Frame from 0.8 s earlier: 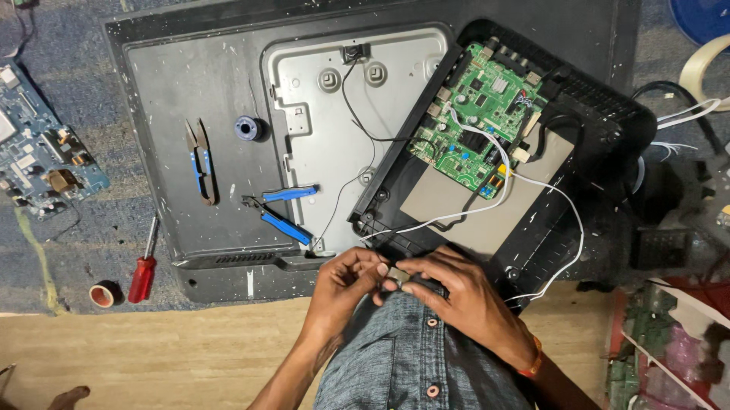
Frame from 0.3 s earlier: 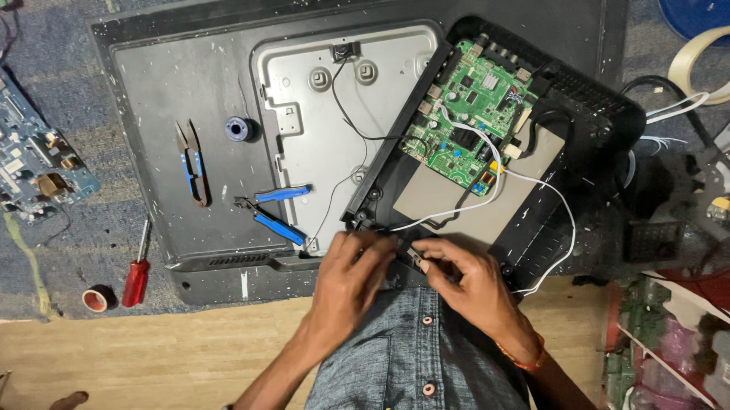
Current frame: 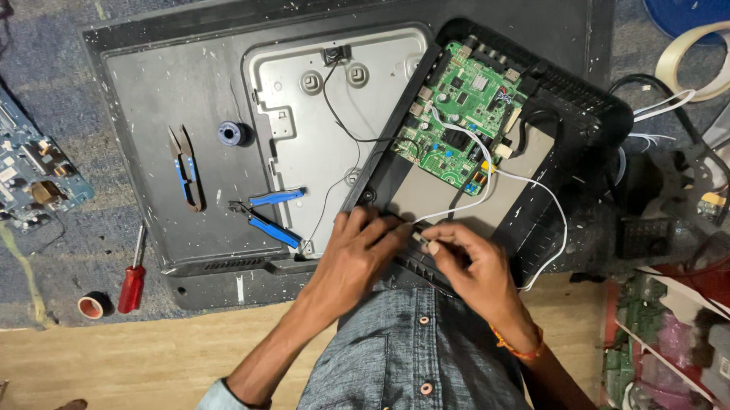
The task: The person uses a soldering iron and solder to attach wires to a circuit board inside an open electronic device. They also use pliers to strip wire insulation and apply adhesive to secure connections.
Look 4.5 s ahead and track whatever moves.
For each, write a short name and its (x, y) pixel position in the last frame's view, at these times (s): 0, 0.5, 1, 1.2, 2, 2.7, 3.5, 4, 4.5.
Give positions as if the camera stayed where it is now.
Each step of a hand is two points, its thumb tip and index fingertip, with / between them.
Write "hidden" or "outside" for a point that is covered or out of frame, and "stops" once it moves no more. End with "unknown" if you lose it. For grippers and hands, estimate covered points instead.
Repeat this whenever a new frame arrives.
small metal tab on thin black wire: (419, 237) (422, 200) (433, 208) (436, 208) (481, 223) (483, 222) (483, 222) (480, 221) (488, 235)
left hand: (395, 254)/(407, 224) (404, 221)/(400, 212) (410, 225)/(419, 211) (414, 224)/(421, 211) (417, 239)/(437, 207) (375, 196)/(381, 159) (380, 220)/(395, 189) (381, 218)/(395, 187) (383, 213)/(396, 188)
right hand: (432, 248)/(427, 235) (495, 217)/(498, 207) (466, 226)/(466, 211) (457, 228)/(463, 205) (478, 230)/(478, 218) (490, 231)/(488, 221) stops

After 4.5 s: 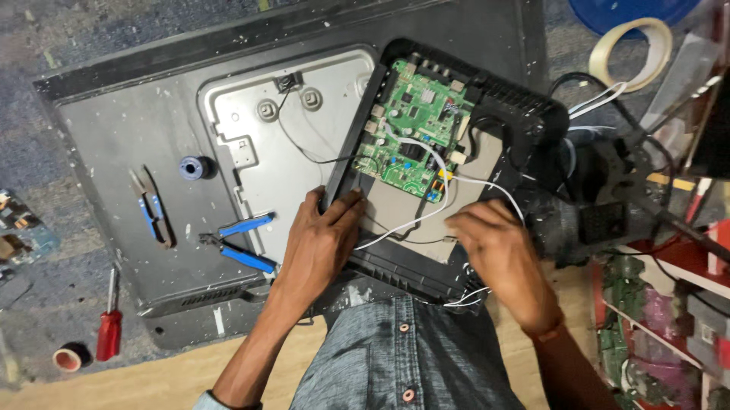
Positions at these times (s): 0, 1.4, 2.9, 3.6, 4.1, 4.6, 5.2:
large roll of clear tape: hidden outside (449, 332) outside outside (368, 253) (336, 250)
left hand: (353, 227)/(363, 202) (373, 219)/(365, 183) outside unknown
right hand: (462, 231)/(452, 219) (595, 41)/outside (462, 359)/(485, 332) (608, 409)/(629, 365) outside (465, 232)/(453, 189) (341, 282)/(338, 239)

